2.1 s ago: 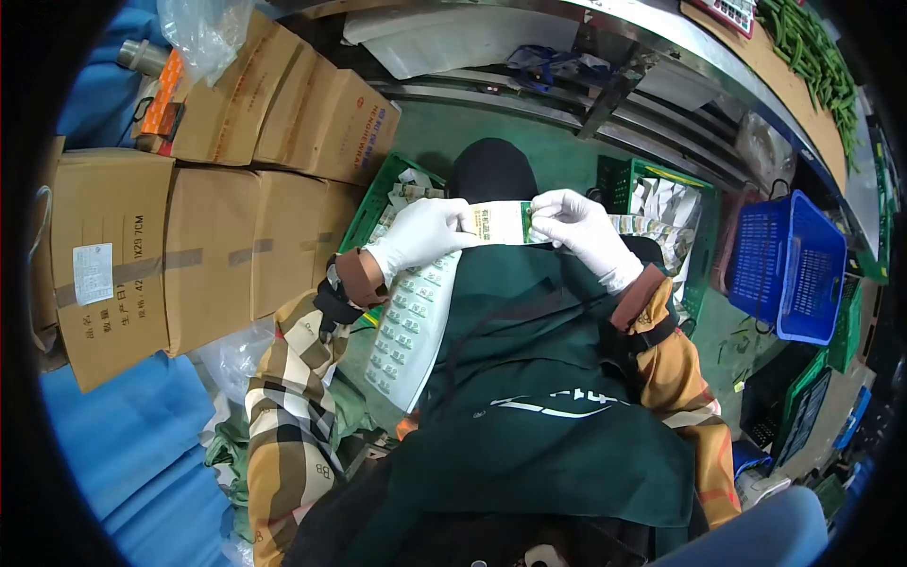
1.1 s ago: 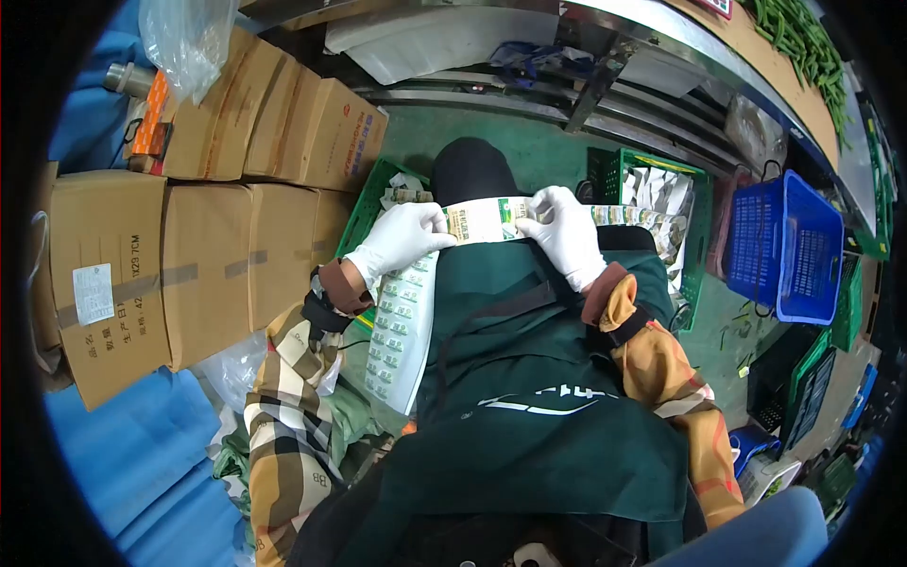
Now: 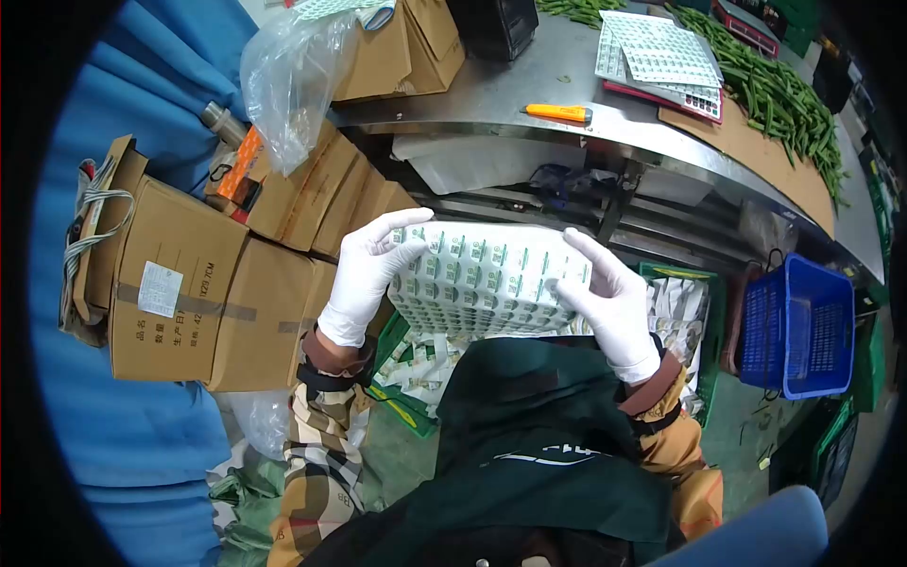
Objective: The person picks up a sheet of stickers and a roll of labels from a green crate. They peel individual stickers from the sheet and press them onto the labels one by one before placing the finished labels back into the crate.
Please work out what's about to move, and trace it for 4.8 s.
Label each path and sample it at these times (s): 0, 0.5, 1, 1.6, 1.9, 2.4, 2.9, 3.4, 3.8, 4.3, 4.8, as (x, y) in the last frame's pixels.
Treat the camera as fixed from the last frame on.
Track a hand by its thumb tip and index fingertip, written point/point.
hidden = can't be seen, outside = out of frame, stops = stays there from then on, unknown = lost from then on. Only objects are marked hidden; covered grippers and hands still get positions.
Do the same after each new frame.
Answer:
sheet of green oval stickers: (486, 278) (494, 266) (468, 304) (459, 309) (357, 376) (442, 383) (435, 391) (408, 389) (403, 390) (401, 391) (430, 397)
long strip of printed labels: (574, 327) (574, 327) (574, 327) (574, 327) (520, 320) (509, 320) (496, 322) stops
left hand: (424, 246)/(425, 215) (425, 242)/(428, 234) (420, 205)/(415, 215) (412, 205)/(410, 226) (450, 263)/(468, 284) (484, 321)/(474, 332) (480, 321)/(470, 328) (456, 328)/(447, 333) (449, 330)/(442, 335) (445, 334)/(437, 338) (480, 327)/(482, 312)
right hand: (560, 281)/(569, 233) (570, 270)/(574, 272) (565, 252)/(543, 250) (526, 279)/(532, 276) (569, 283)/(558, 288) (533, 308)/(531, 319) (507, 329)/(519, 331) (542, 317)/(545, 321) (542, 317)/(543, 321) (534, 318)/(542, 308) (522, 323)/(523, 319)

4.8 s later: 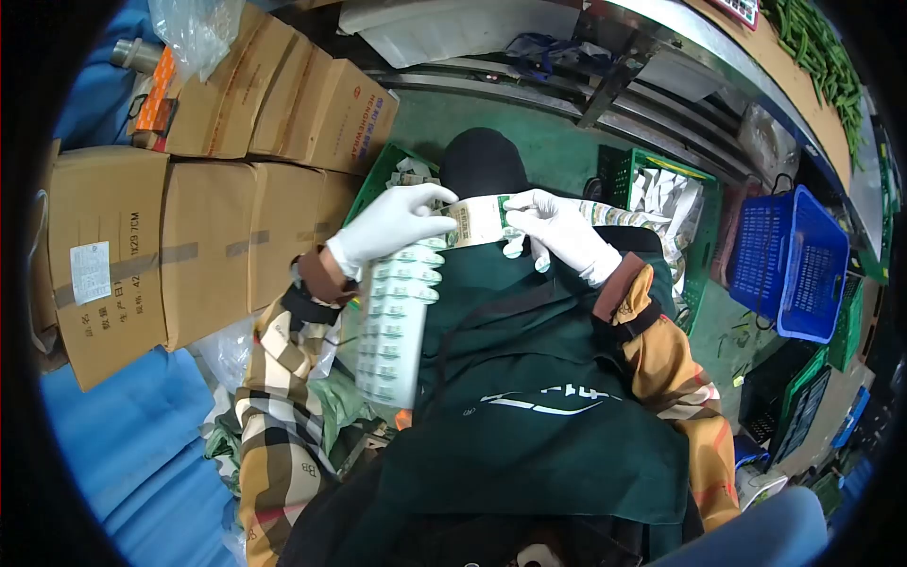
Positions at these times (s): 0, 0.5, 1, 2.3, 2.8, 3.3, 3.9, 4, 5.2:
sheet of green oval stickers: (394, 326) (423, 318) (421, 323) (354, 344) (357, 347) (337, 335) (461, 257) (461, 265) (442, 299)
long strip of printed labels: (482, 220) (492, 225) (488, 225) (477, 243) (477, 246) (490, 247) (382, 332) (382, 332) (500, 208)
left hand: (451, 227)/(453, 205) (463, 230)/(445, 230) (460, 235)/(442, 238) (386, 267)/(383, 273) (386, 270)/(380, 277) (358, 245)/(362, 237) (442, 99)/(438, 59) (439, 104)/(436, 67) (472, 214)/(464, 220)
right hand: (509, 221)/(508, 214) (521, 222)/(531, 210) (509, 226)/(536, 211) (536, 232)/(546, 215) (519, 239)/(533, 223) (538, 218)/(539, 211) (452, 133)/(468, 124) (448, 146)/(466, 135) (515, 231)/(514, 245)

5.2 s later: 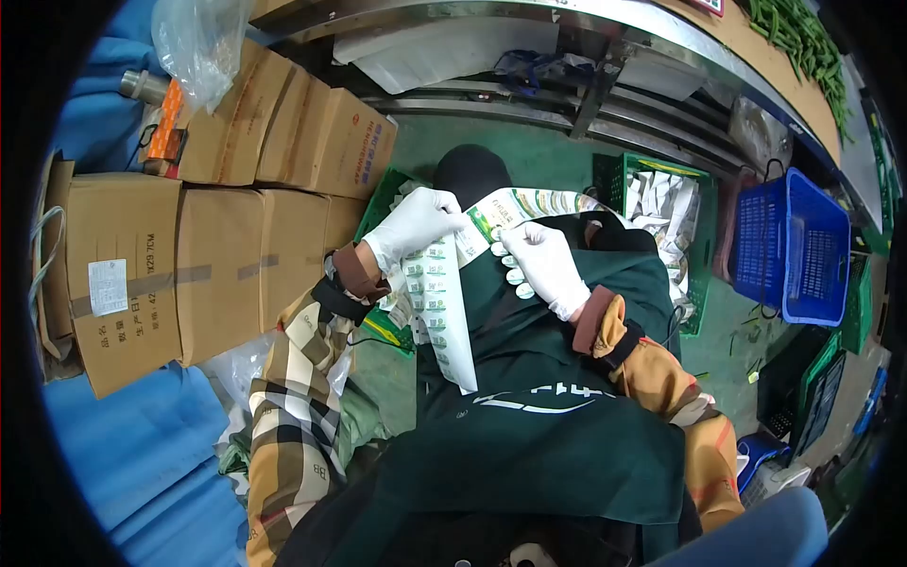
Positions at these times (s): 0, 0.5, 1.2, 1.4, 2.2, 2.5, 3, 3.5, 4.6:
sheet of green oval stickers: (439, 305) (437, 308) (412, 317) (410, 317) (390, 326) (389, 327) (360, 337) (364, 342) (424, 319)
long strip of printed labels: (489, 217) (486, 216) (472, 223) (471, 230) (474, 228) (473, 232) (468, 241) (469, 243) (480, 229)
left hand: (463, 224)/(455, 230) (462, 224)/(454, 230) (433, 236)/(420, 244) (431, 239)/(418, 247) (402, 255)/(391, 262) (397, 258)/(387, 266) (374, 275)/(365, 281) (373, 279)/(364, 283) (454, 236)/(438, 238)
right hand: (503, 236)/(504, 250) (481, 241)/(497, 248) (506, 214)/(502, 220) (499, 222)/(506, 230) (523, 213)/(530, 208) (512, 221)/(528, 216) (527, 225)/(530, 215) (527, 231)/(541, 236) (511, 234)/(510, 217)

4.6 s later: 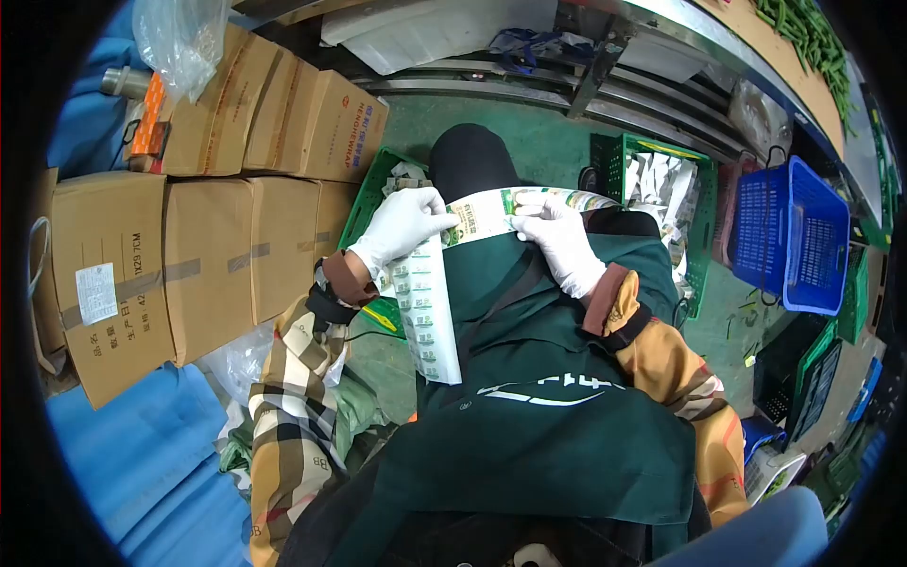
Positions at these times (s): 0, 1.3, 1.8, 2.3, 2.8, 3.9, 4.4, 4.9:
sheet of green oval stickers: (425, 309) (448, 173) (468, 181) (456, 198) (401, 162) (353, 269) (461, 273) (334, 340)
long strip of printed labels: (482, 214) (352, 316) (352, 316) (352, 316) (352, 316) (352, 316) (537, 191) (475, 177)
left hand: (455, 222)/(438, 224) (332, 129)/(337, 85) (330, 119)/(330, 98) (353, 130)/(351, 95) (297, 70)/(305, 90) (358, 90)/(383, 131) (510, 188)/(509, 190) (425, 207)/(433, 217)
right hand: (515, 219)/(514, 201) (569, 124)/(564, 116) (572, 123)/(571, 118) (561, 130)/(560, 108) (527, 160)/(532, 161) (572, 139)/(557, 137) (586, 179)/(572, 178) (536, 160)/(523, 167)

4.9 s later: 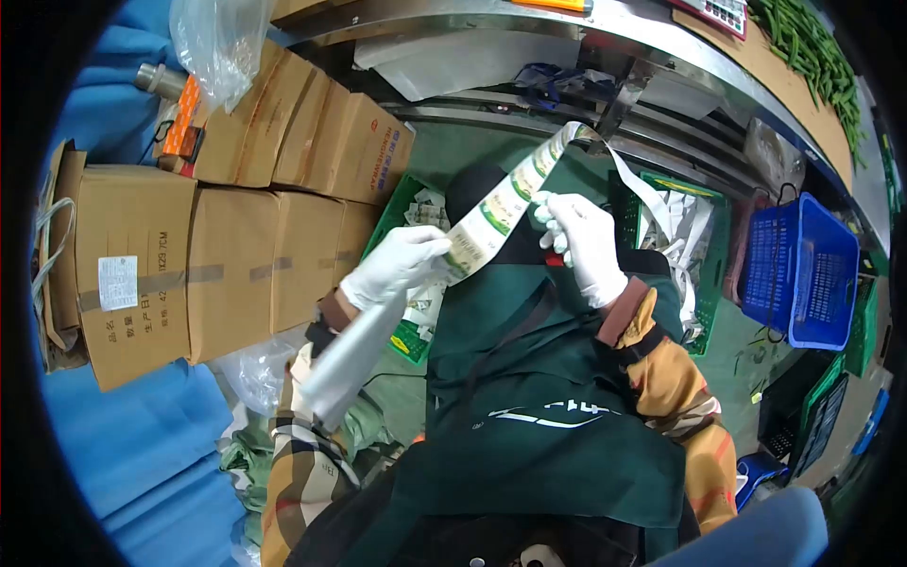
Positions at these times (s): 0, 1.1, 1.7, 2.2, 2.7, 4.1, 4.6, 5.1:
sheet of green oval stickers: (354, 357) (409, 350) (400, 352) (375, 363) (377, 363) (427, 348) (398, 351) (393, 352)
long strip of printed labels: (496, 215) (496, 237) (494, 235) (492, 243) (488, 246) (496, 249) stops
left hand: (448, 241)/(455, 251) (440, 258)/(446, 263) (429, 266)/(434, 273) (402, 283)/(405, 289) (399, 286)/(402, 293) (471, 253)/(463, 260) (445, 265)/(439, 278) (435, 274)/(433, 277)
right hand: (553, 203)/(541, 209) (559, 228)/(556, 239) (529, 228)/(529, 232) (558, 224)/(558, 216) (527, 244)/(546, 227) (520, 247)/(547, 234) (525, 253)/(534, 243) (552, 237)/(565, 245)

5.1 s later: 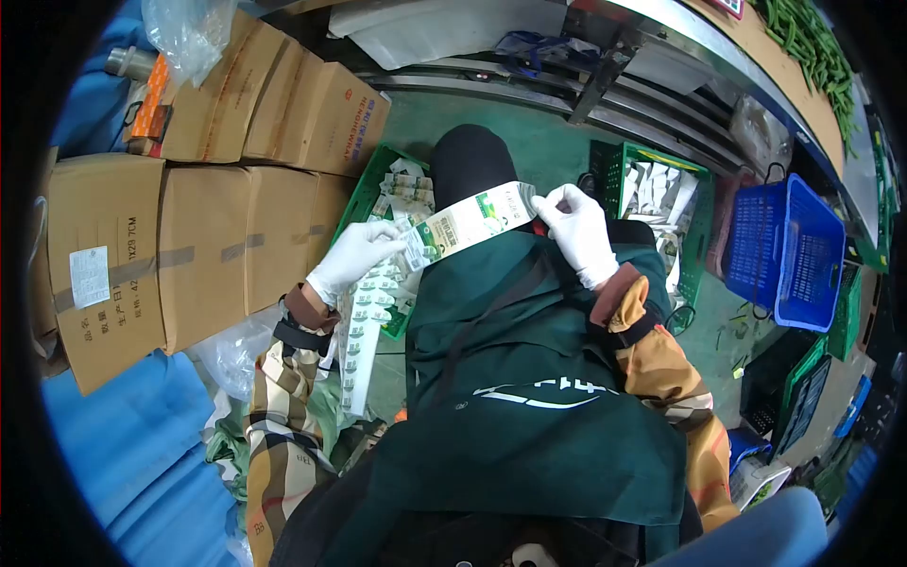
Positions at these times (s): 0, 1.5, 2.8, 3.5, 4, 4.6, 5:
sheet of green oval stickers: (363, 329) (454, 279) (350, 285) (337, 302) (422, 306) (411, 319) (367, 337)
long strip of printed labels: (471, 221) (511, 214) (469, 194) (454, 203) (471, 195) (474, 206) (461, 228)
left hand: (406, 244)/(404, 248) (485, 206)/(466, 203) (372, 218)/(358, 220) (361, 241)/(353, 239) (449, 203)/(447, 211) (443, 218)/(440, 226) (431, 239)/(437, 227)
right hand: (532, 202)/(546, 211) (560, 168)/(554, 184) (536, 193)/(533, 198) (493, 195)/(490, 199) (487, 203)/(485, 208) (514, 185)/(536, 186) (487, 211)/(491, 198)

